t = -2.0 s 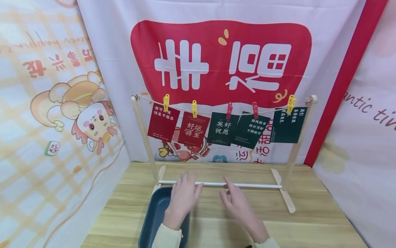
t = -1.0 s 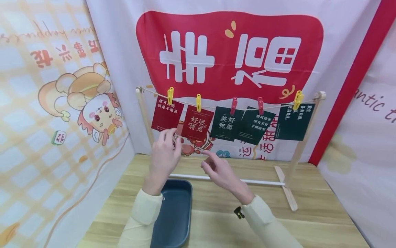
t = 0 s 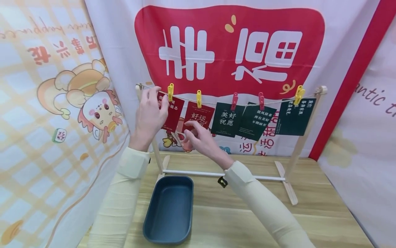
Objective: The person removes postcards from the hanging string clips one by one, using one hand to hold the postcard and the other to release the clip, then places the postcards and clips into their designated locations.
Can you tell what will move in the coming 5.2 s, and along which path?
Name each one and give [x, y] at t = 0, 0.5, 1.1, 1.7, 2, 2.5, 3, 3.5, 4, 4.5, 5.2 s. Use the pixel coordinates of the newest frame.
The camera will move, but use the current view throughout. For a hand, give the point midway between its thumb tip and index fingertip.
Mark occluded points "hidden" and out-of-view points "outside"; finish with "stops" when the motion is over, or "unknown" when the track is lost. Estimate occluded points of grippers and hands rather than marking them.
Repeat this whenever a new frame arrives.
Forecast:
red postcard with two lines of small text: [172, 114] [172, 114] [168, 114] [167, 114] [166, 115] [166, 116] [166, 120] [172, 130] [183, 142] [198, 159] [216, 180]
yellow clothespin: [170, 92] [171, 91] [172, 92] [172, 93] [173, 93] [171, 90] [175, 85] [177, 80] [176, 91] [170, 110] [166, 143]
left hand: [161, 92] [166, 81] [171, 84] [172, 86] [173, 86] [171, 82] [176, 75] [175, 78] [170, 91] [164, 111] [161, 143]
right hand: [181, 129] [175, 124] [173, 119] [171, 118] [170, 118] [171, 119] [171, 125] [179, 133] [190, 143] [202, 157] [219, 177]

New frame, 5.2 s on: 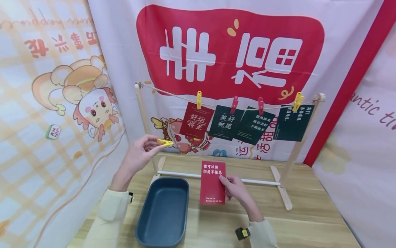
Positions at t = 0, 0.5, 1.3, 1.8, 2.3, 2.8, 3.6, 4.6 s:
red postcard with two lines of small text: [213, 183] [226, 192] [245, 209] [261, 215] [263, 217] [261, 218] [261, 225] [261, 225]
yellow clothespin: [165, 143] [167, 165] [172, 192] [174, 197] [171, 199] stops
left hand: [159, 144] [162, 165] [168, 192] [168, 198] [165, 201] [165, 198] [168, 178] [173, 141]
right hand: [216, 180] [229, 188] [247, 207] [262, 216] [269, 221] [266, 218] [262, 208] [250, 187]

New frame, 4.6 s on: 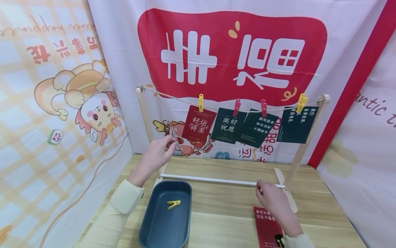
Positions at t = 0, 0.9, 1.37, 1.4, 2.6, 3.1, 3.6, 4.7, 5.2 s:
red postcard with four large characters: [199, 125] [199, 125] [199, 125] [199, 125] [199, 125] [197, 126] [197, 127] [197, 129] [204, 135]
yellow clothespin: [201, 103] [201, 103] [201, 103] [201, 103] [201, 102] [201, 103] [200, 105] [202, 98] [199, 93]
left hand: [175, 144] [187, 119] [193, 102] [194, 101] [201, 97] [201, 98] [203, 100] [203, 90] [196, 91]
right hand: [254, 190] [222, 165] [212, 148] [212, 147] [204, 136] [198, 135] [200, 134] [200, 138] [208, 143]

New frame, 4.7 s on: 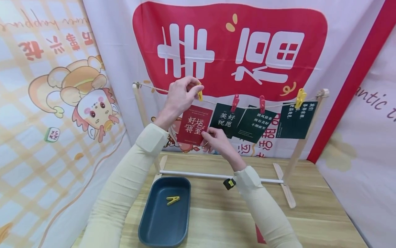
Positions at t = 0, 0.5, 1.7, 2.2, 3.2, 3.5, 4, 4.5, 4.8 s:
red postcard with four large characters: [194, 125] [202, 132] [230, 172] [247, 188] [264, 214] [265, 218] [263, 220] stops
yellow clothespin: [200, 94] [196, 89] [178, 138] [176, 161] [177, 202] [175, 206] stops
left hand: [199, 86] [193, 87] [172, 140] [172, 162] [172, 203] [172, 207] [169, 208] [173, 203] [175, 198]
right hand: [198, 134] [206, 140] [234, 177] [251, 192] [269, 218] [271, 222] [269, 220] [270, 220] [269, 215]

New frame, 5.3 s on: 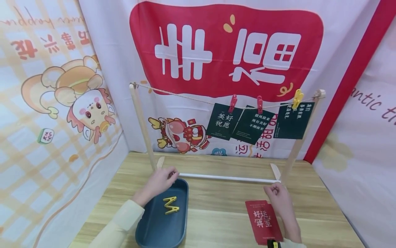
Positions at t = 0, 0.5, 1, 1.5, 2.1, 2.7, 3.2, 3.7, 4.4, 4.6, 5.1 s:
green postcard with four large characters: [223, 121] [223, 121] [223, 121] [223, 121] [223, 121] [224, 125] [223, 126] [225, 125] [224, 126] [223, 128] [223, 136]
red clothespin: [233, 103] [233, 103] [233, 103] [233, 103] [233, 103] [234, 100] [235, 99] [236, 99] [237, 98] [235, 96] [232, 92]
left hand: [176, 175] [185, 151] [195, 134] [209, 113] [224, 102] [233, 105] [235, 106] [235, 104] [237, 98] [235, 96] [233, 95]
right hand: [263, 187] [252, 172] [245, 151] [240, 133] [235, 126] [230, 128] [227, 130] [229, 131] [228, 134] [228, 135] [229, 143]

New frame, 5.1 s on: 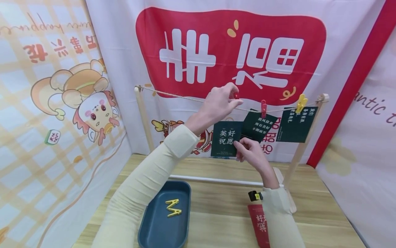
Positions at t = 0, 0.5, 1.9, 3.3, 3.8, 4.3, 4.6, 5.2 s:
green postcard with four large characters: [226, 139] [231, 151] [249, 199] [263, 219] [266, 223] [264, 222] [264, 223] hidden
red clothespin: [235, 95] [227, 98] [189, 154] [174, 217] [172, 223] [172, 222] [172, 219] [172, 218]
left hand: [237, 98] [228, 98] [182, 156] [168, 216] [166, 223] [164, 222] [164, 220] [164, 217]
right hand: [232, 145] [238, 157] [255, 204] [270, 223] [273, 226] stops

